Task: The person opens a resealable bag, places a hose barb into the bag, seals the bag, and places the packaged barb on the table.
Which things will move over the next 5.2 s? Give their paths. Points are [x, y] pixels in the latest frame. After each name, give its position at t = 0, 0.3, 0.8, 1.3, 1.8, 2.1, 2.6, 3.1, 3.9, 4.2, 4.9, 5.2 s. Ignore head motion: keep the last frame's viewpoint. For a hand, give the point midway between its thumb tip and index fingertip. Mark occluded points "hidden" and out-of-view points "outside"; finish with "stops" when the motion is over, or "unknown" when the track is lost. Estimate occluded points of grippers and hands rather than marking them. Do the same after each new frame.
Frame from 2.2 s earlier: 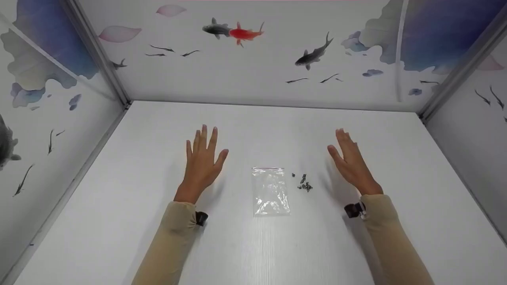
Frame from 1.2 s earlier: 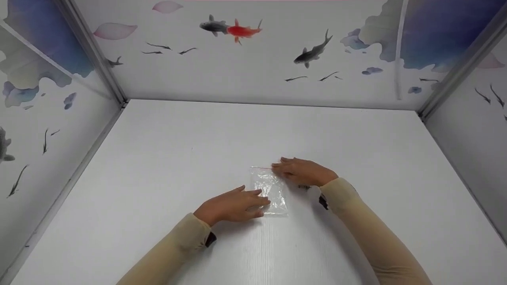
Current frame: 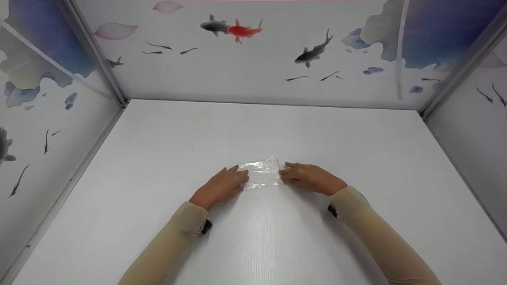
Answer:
left hand: [250, 183] [248, 178] [250, 176] [274, 174] [279, 176] [280, 177] [278, 179] [276, 178] [275, 177] [275, 173] [270, 168] [269, 169]

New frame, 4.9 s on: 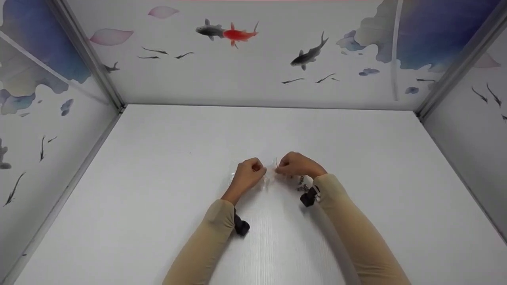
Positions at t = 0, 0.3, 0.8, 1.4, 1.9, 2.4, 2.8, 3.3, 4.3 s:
left hand: [267, 171] [266, 172] [266, 175] [262, 175] [261, 178] [267, 172] [277, 176] stops
right hand: [283, 175] [283, 175] [285, 176] [287, 178] [290, 178] [286, 178] [285, 179] [290, 176] [306, 181]

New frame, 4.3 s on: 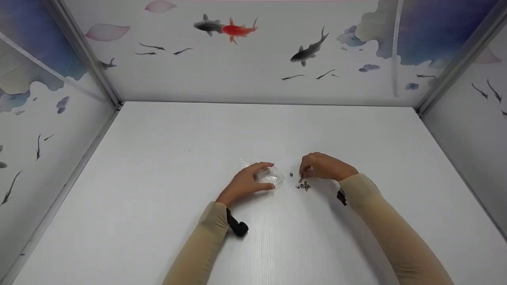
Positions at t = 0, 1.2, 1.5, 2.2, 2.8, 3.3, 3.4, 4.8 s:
small metal hose barb: [302, 176] [290, 170] [280, 171] [269, 182] stops
right hand: [306, 178] [294, 174] [284, 174] [284, 174] [295, 176] [293, 178] [294, 178] [289, 172]

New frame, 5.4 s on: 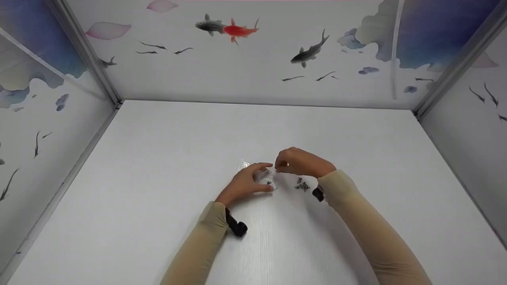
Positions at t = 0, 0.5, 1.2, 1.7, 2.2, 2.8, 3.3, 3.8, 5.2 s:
small metal hose barb: [276, 170] [273, 179] [273, 185] stops
small metal hose barb: [299, 180] [299, 180] [299, 180] [299, 180] [299, 180] [299, 180] [299, 178] [294, 173] [267, 182]
right hand: [280, 172] [277, 174] [288, 175] [300, 177] [303, 180] [304, 180] [303, 179] [298, 175] [283, 174]

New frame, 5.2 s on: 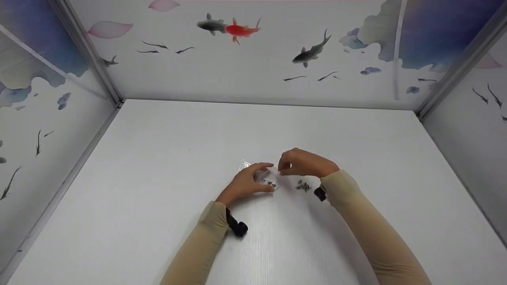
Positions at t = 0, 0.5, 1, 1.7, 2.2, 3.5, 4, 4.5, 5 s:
small metal hose barb: [300, 182] [300, 182] [300, 182] [299, 182] [299, 182] [284, 173] [278, 173] [276, 175] [266, 180]
right hand: [284, 175] [295, 177] [301, 182] [301, 183] [301, 183] [288, 175] [282, 175] stops

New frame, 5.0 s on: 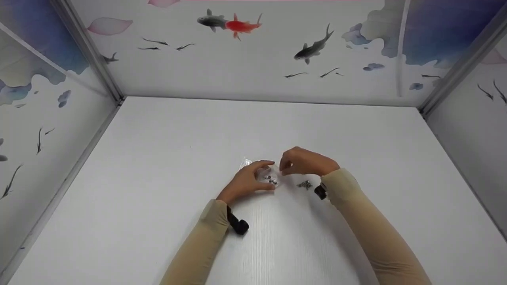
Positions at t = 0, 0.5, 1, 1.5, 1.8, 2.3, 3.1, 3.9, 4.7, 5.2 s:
small metal hose barb: [307, 182] [307, 182] [307, 182] [306, 180] [305, 179] [301, 177] [297, 173] [285, 171] [265, 175] [265, 175]
right hand: [285, 174] [296, 176] [307, 180] [309, 182] [309, 180] [305, 179] [300, 176] [289, 172] [284, 174] [291, 177]

